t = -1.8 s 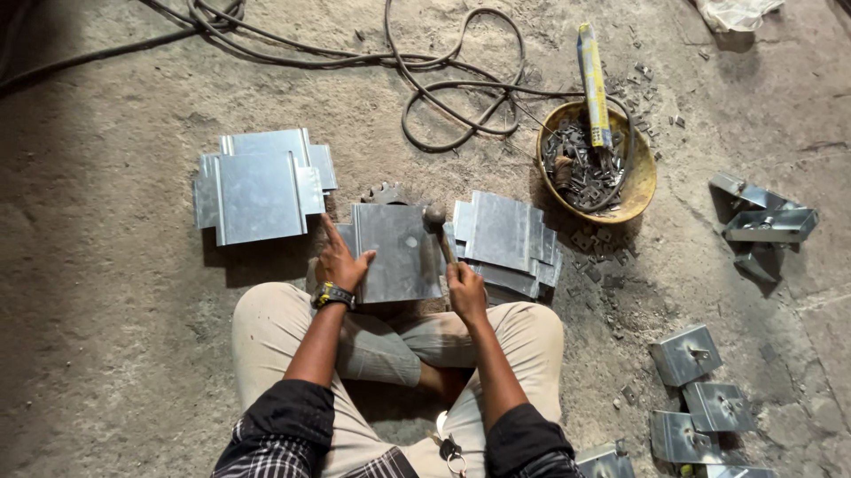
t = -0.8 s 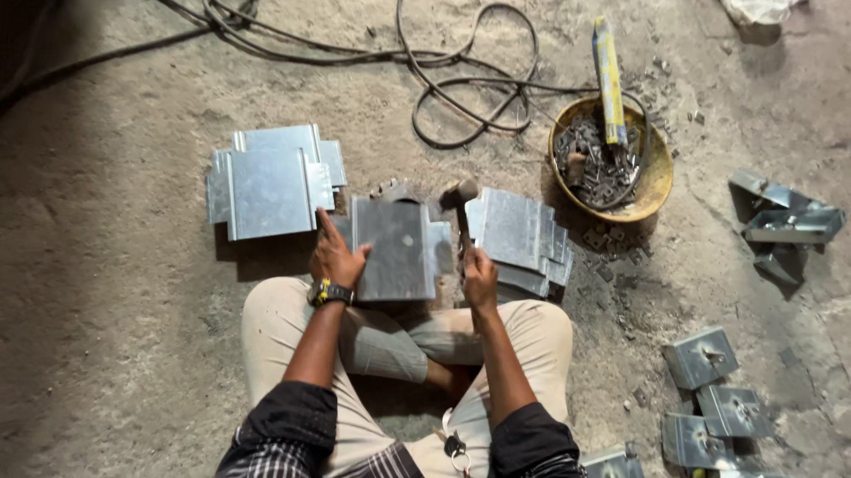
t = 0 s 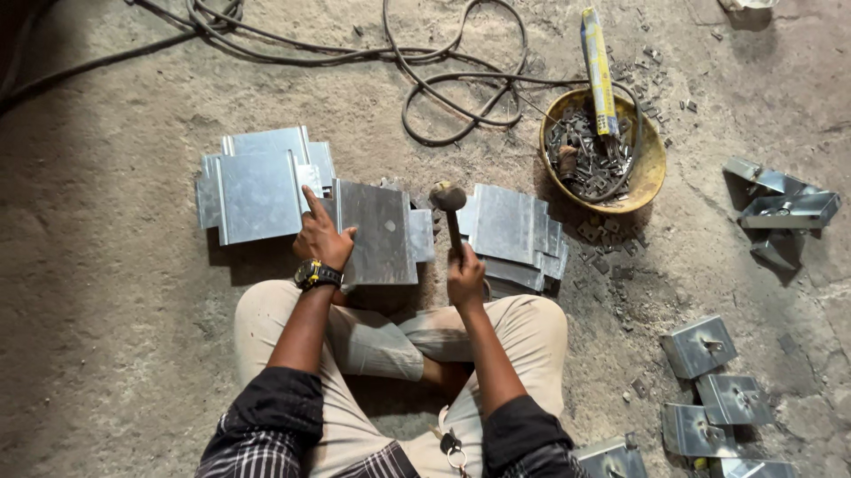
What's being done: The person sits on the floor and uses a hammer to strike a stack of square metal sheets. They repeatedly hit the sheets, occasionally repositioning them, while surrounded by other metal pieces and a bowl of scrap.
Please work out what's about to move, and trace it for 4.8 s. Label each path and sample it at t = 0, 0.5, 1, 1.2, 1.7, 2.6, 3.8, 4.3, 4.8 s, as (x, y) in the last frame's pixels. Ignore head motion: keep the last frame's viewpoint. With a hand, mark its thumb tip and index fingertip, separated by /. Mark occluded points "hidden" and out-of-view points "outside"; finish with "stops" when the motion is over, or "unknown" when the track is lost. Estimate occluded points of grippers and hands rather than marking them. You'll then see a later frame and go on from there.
wooden-handled hammer: (452, 219) (444, 226) (447, 233) (452, 233) (488, 227) (437, 235) (439, 239) (450, 223) (718, 203)
square metal sheet with side tabs: (375, 234) (372, 212) (375, 201) (373, 215) (386, 212) (386, 234) (385, 230) (386, 254) (399, 263)
left hand: (352, 231)/(295, 184) (352, 210)/(295, 163) (353, 203)/(296, 160) (340, 218)/(290, 194) (432, 298)/(422, 297) (422, 287)/(386, 258) (334, 221)/(313, 221) (349, 254)/(330, 246) (361, 257)/(336, 251)
right hand: (453, 249)/(451, 257) (451, 250)/(451, 259) (453, 261)/(454, 271) (459, 261)/(458, 275) (484, 254)/(476, 264) (446, 262)/(450, 271) (443, 267)/(448, 272) (455, 255)/(452, 270) (590, 221)/(571, 212)

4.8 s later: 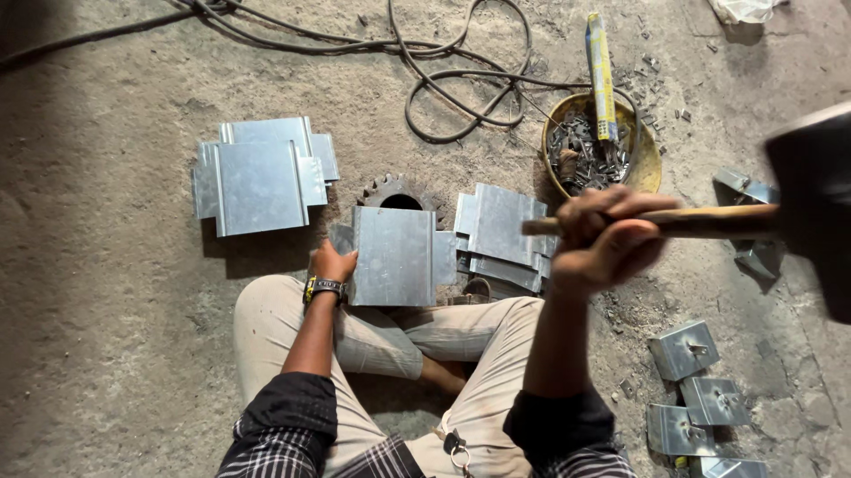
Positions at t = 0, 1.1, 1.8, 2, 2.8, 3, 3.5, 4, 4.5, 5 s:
wooden-handled hammer: (745, 222) (462, 215) (452, 203) (544, 186) (623, 204) (514, 211) (710, 219) (488, 190) (442, 210) (730, 250)
square metal sheet with side tabs: (394, 256) (398, 248) (396, 239) (398, 241) (392, 235) (391, 237) (389, 231) (390, 225) (388, 217) (390, 216)
left hand: (356, 249)/(330, 243) (358, 245)/(330, 238) (355, 239)/(331, 232) (354, 239)/(333, 234) (352, 236)/(331, 230) (352, 237)/(330, 232) (351, 228)/(329, 223) (352, 222)/(331, 217) (351, 217)/(330, 212) (351, 214)/(329, 210)
right hand: (614, 232)/(593, 221) (459, 250)/(456, 260) (452, 242)/(454, 238) (508, 234)/(499, 237) (534, 250)/(522, 236) (471, 243)/(474, 233) (581, 243)/(565, 227) (488, 242)/(480, 249) (454, 237)/(452, 246) (572, 251)/(555, 227)

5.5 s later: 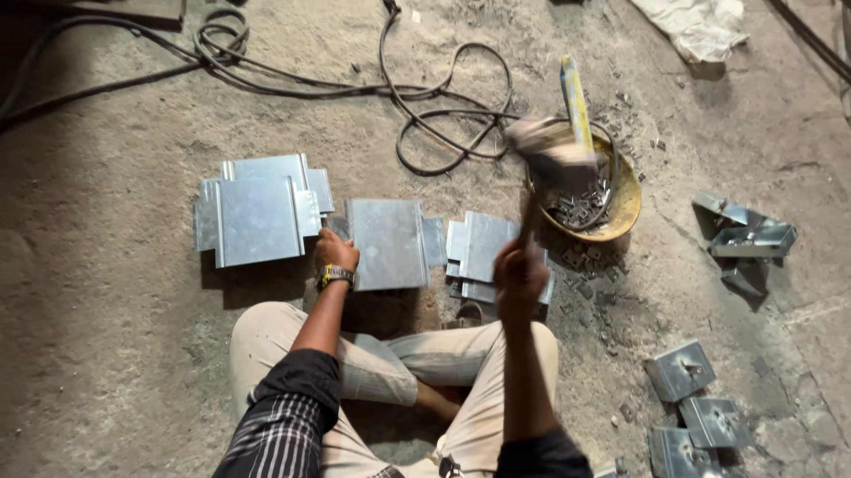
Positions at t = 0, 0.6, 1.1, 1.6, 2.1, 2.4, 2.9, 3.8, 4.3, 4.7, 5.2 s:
wooden-handled hammer: (537, 199) (480, 217) (441, 240) (725, 266) (521, 195) (631, 262) (666, 184) (741, 283) (632, 175) (460, 242) (653, 248)
square metal sheet with side tabs: (387, 244) (385, 234) (385, 232) (383, 233) (386, 223) (385, 220) (386, 216) (382, 210) stops
left hand: (349, 242)/(329, 238) (348, 234)/(327, 229) (349, 232)/(328, 228) (347, 231)/(325, 227) (349, 223)/(328, 219) (349, 223)/(328, 219) (350, 220)/(329, 216) (347, 213)/(327, 210) stops
right hand: (521, 253)/(501, 266) (476, 261)/(466, 276) (452, 267)/(450, 272) (561, 273)/(546, 254) (515, 250)/(497, 262) (516, 258)/(510, 255) (569, 249)/(555, 242) (596, 267)/(587, 252) (559, 241)/(551, 240) (453, 268)/(449, 276) (539, 261)/(533, 257)

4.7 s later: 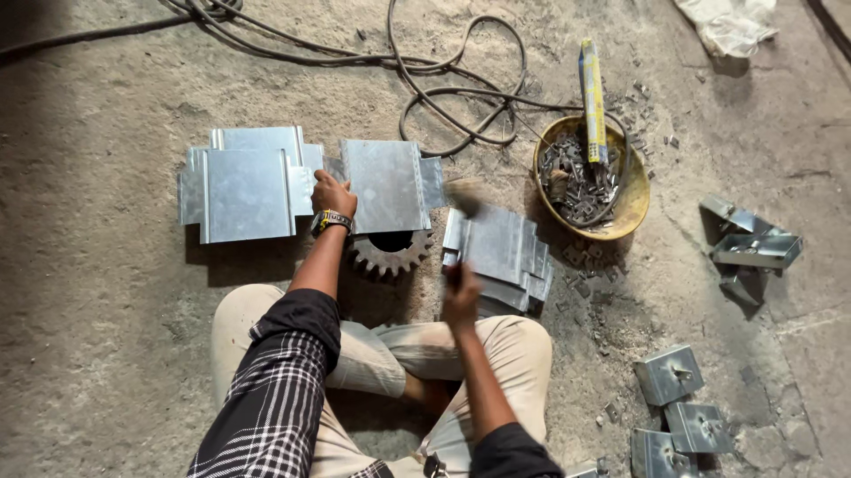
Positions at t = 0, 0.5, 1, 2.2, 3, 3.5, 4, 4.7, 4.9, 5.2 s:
wooden-handled hammer: (463, 230) (671, 259) (513, 201) (467, 220) (469, 222) (436, 234) (471, 225) (435, 226) (479, 208) (443, 228)
right hand: (454, 256)/(449, 265) (549, 261)/(542, 256) (507, 264)/(484, 279) (466, 274)/(456, 286) (461, 265)/(454, 270) (450, 274)/(447, 281) (460, 259)/(451, 268) (448, 261)/(446, 274) (477, 263)/(468, 272) (455, 268)/(446, 277)

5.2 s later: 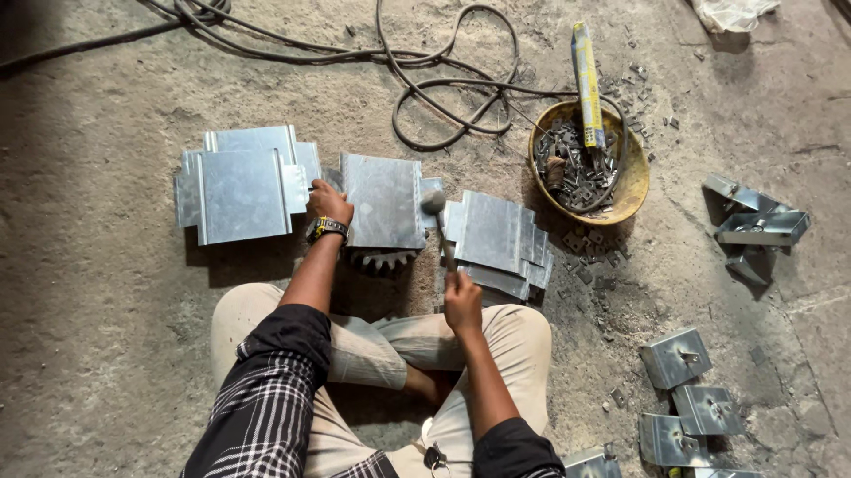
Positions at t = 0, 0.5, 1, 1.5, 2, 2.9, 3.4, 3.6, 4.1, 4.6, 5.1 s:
wooden-handled hammer: (440, 226) (439, 225) (435, 230) (437, 218) (444, 228) (442, 209) (443, 224) (462, 218) (435, 225) (432, 232) (451, 228)

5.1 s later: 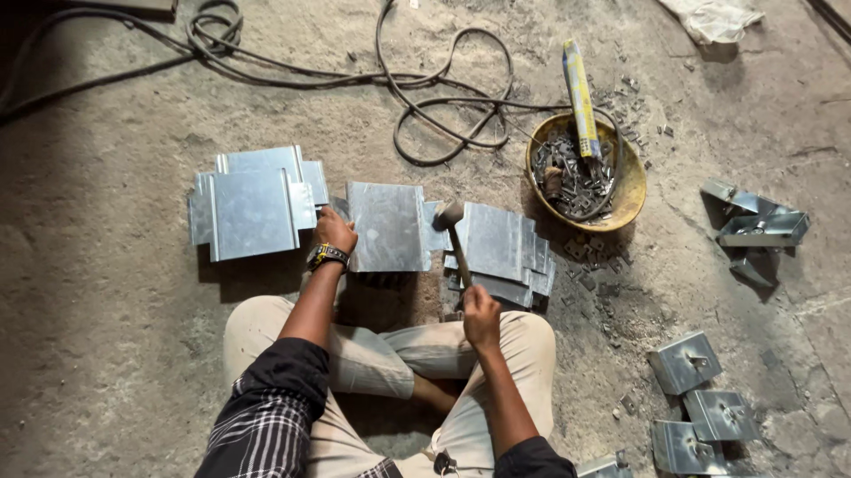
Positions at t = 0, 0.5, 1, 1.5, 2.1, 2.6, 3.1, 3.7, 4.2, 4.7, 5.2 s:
wooden-handled hammer: (455, 239) (454, 226) (469, 232) (482, 225) (438, 242) (436, 249) (440, 239) (468, 215) (448, 221) (446, 227) (429, 242)
square metal sheet with side tabs: (388, 227) (387, 243) (387, 245) (384, 240) (384, 240) (383, 237) (384, 237) (384, 249) stops
left hand: (350, 225)/(327, 217) (349, 240)/(329, 235) (350, 240)/(330, 235) (347, 238)/(327, 232) (348, 237)/(328, 230) (349, 236)/(327, 228) (347, 233)/(327, 226) (345, 244)/(324, 238) stops
right hand: (467, 285)/(462, 296) (455, 261)/(453, 274) (463, 271)/(459, 282) (471, 271)/(463, 279) (455, 282)/(453, 287) (459, 286)/(456, 293) (457, 283)/(455, 294) (473, 272)/(464, 279) (462, 277)/(457, 287) (458, 282)/(455, 288) (451, 284)/(451, 292)

